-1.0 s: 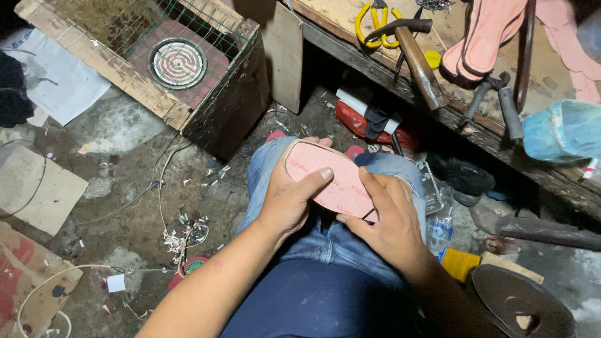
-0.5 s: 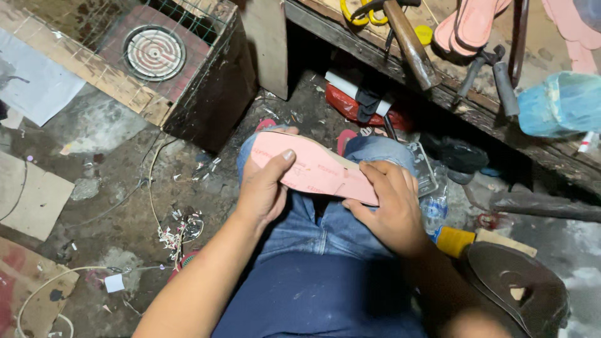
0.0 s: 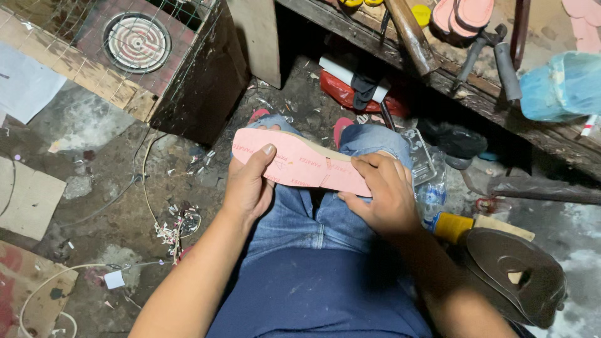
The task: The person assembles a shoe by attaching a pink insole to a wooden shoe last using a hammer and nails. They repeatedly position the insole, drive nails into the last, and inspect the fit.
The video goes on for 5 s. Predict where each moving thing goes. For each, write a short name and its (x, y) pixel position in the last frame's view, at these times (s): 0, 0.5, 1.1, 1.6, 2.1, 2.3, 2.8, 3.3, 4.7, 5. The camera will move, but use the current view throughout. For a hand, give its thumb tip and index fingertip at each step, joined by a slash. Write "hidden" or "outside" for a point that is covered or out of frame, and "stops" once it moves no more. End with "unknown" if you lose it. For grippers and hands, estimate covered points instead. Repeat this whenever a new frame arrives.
wooden shoe last with pink insole: (308, 158) (309, 157) (308, 157) (309, 157) (308, 158) (310, 157) (307, 155) (300, 152) stops
pink insole template: (308, 164) (306, 163) (306, 163) (307, 162) (306, 162) (307, 161) (305, 160) (299, 160) stops
wooden-handled hammer: (407, 28) (407, 28) outside outside outside stops
black pen: (384, 23) (384, 23) (384, 23) (384, 23) outside outside outside (377, 162) (366, 170) (341, 166)
right hand: (345, 198)/(355, 161) (360, 139)/(372, 108) (415, 31)/(425, 6) outside outside outside outside (339, 167)/(339, 156) (334, 173)/(334, 167) (344, 185)/(344, 157)

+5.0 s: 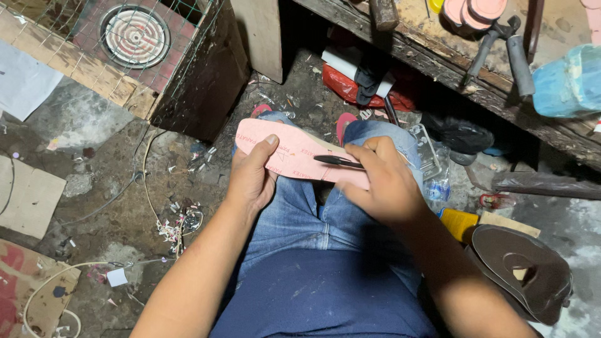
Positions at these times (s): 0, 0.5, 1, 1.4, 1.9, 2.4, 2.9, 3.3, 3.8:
wooden shoe last with pink insole: (305, 150) (310, 157) (309, 156) (309, 157) (311, 156) (306, 175) (325, 167) (324, 184) (342, 205)
pink insole template: (305, 157) (372, 83) (579, 11) outside stops
black pen: (349, 164) (421, 121) (585, 28) outside (554, 7) (562, 26) (562, 26) (562, 26) hidden
left hand: (271, 139)/(273, 121) (235, 129)/(274, 122) (263, 137)/(273, 123) (262, 137)/(273, 125) (263, 138)/(275, 124) (244, 137)/(273, 128) (284, 156)/(292, 147) (298, 213)/(313, 190) (302, 247)/(325, 191)
right hand: (352, 183)/(351, 155) (395, 149)/(413, 125) (541, 59)/(582, 58) (584, 9)/(583, 22) (554, 24)/(582, 6) (411, 134)/(392, 137) (333, 191)/(330, 173) (369, 184)/(382, 166) (391, 188)/(383, 180)

